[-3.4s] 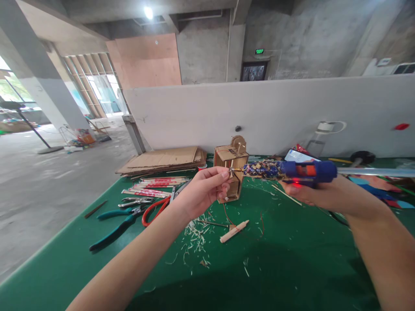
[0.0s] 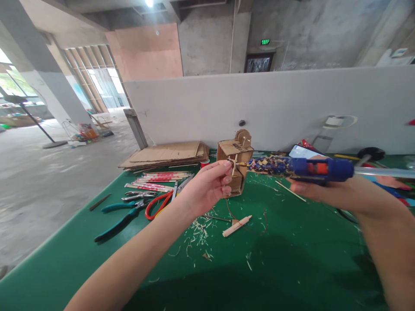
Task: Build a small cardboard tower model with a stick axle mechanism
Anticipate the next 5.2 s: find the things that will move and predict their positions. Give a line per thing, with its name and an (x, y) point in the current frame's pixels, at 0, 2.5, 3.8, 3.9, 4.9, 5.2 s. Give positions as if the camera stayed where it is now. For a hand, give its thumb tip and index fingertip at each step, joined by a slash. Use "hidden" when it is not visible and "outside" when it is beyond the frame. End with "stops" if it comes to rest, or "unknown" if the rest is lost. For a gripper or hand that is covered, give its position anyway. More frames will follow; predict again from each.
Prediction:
blue hot glue gun: hidden (276, 185) (281, 193) stops
small cardboard piece: (232, 163) (228, 163) (230, 177) (230, 177) (277, 142) (272, 145)
left hand: (232, 162)/(231, 169) (228, 162)/(227, 166) (231, 175)/(226, 181) (232, 176)/(226, 182) (230, 155)/(217, 132) (242, 152)/(238, 141)

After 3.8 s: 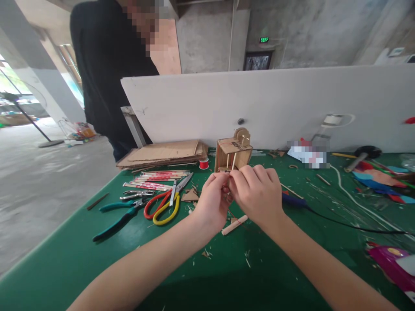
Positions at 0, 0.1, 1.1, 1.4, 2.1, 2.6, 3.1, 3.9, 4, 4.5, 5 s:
cardboard tower model: (233, 160) (233, 160) (233, 160) (240, 163) (242, 174) stops
small cardboard piece: (229, 175) (229, 175) (276, 140) (271, 143) (262, 149) stops
left hand: (231, 174)/(225, 180) (231, 174)/(225, 181) (229, 154)/(216, 130) (241, 150)/(237, 139) (240, 163)/(234, 150) (241, 166)/(234, 153) stops
right hand: (236, 177)/(235, 181) (236, 178)/(235, 182) (275, 143)/(283, 145) (271, 144)/(276, 147) (262, 149)/(266, 153) (258, 151)/(261, 154) (257, 152)/(261, 154) (259, 149)/(261, 152) stops

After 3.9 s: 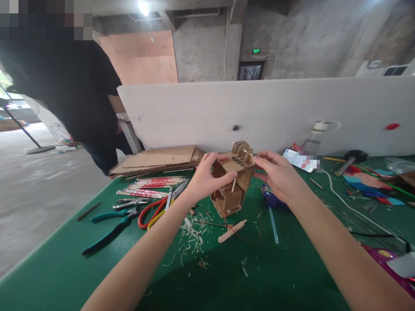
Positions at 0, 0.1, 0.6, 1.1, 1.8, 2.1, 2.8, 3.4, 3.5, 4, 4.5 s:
small cardboard piece: (230, 226) (230, 226) (230, 226) (230, 226) (230, 226) (230, 226) (230, 226) (230, 225) (231, 227) (238, 194) (246, 196)
left hand: (235, 174)/(229, 161) (235, 174)/(228, 161) (234, 173)/(229, 160) (233, 173)/(229, 160) (216, 159)/(216, 153) (218, 165)/(217, 149) (221, 173)/(216, 156) (220, 169)/(216, 147) (219, 169)/(215, 146) (221, 168)/(224, 163) (244, 199)/(247, 193)
right hand: (252, 156)/(254, 159) (251, 156)/(254, 159) (253, 157)/(254, 161) (253, 156)/(255, 159) (265, 151)/(252, 156) (250, 159)/(251, 164) (245, 172)/(255, 182) (236, 226)/(234, 228) (237, 228)/(236, 228) (239, 197)/(243, 196) (249, 202)/(251, 199)

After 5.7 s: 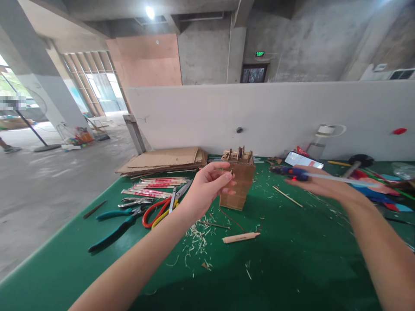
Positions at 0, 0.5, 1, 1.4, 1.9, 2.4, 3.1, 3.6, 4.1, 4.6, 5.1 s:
blue hot glue gun: (293, 173) (295, 175) (299, 179) (304, 184) (304, 189) (302, 186) (297, 186) (295, 188) stops
small cardboard piece: (231, 172) (235, 177) stops
left hand: (232, 174)/(230, 168) (234, 176)/(234, 175) (236, 179)/(234, 179) (236, 178)/(234, 179) (237, 177)/(236, 177) (238, 179)/(235, 180) (236, 176)/(233, 179) (236, 177)/(234, 178) (234, 175)/(234, 178) (239, 179)/(240, 182) (236, 176)/(236, 180)

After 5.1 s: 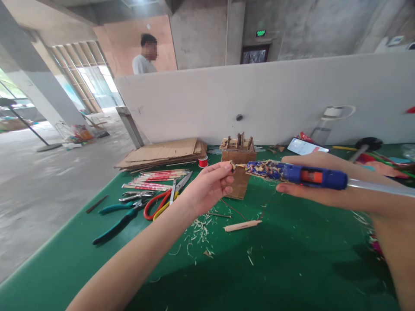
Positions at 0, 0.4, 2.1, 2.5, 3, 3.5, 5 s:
blue hot glue gun: (295, 174) (298, 173) (294, 174) (293, 177) (292, 176) (291, 176) (278, 186)

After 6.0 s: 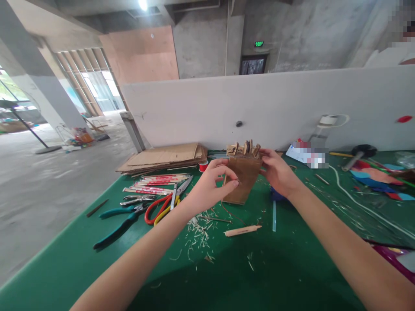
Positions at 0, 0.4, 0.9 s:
cardboard tower model: (243, 175) (249, 175) (248, 184)
small cardboard piece: (237, 181) (232, 170) (219, 163)
left hand: (238, 182)/(238, 183) (230, 170)/(229, 172) (220, 165)/(219, 167)
right hand: (262, 156)/(256, 151) (254, 164)/(259, 150) (238, 177)/(240, 162)

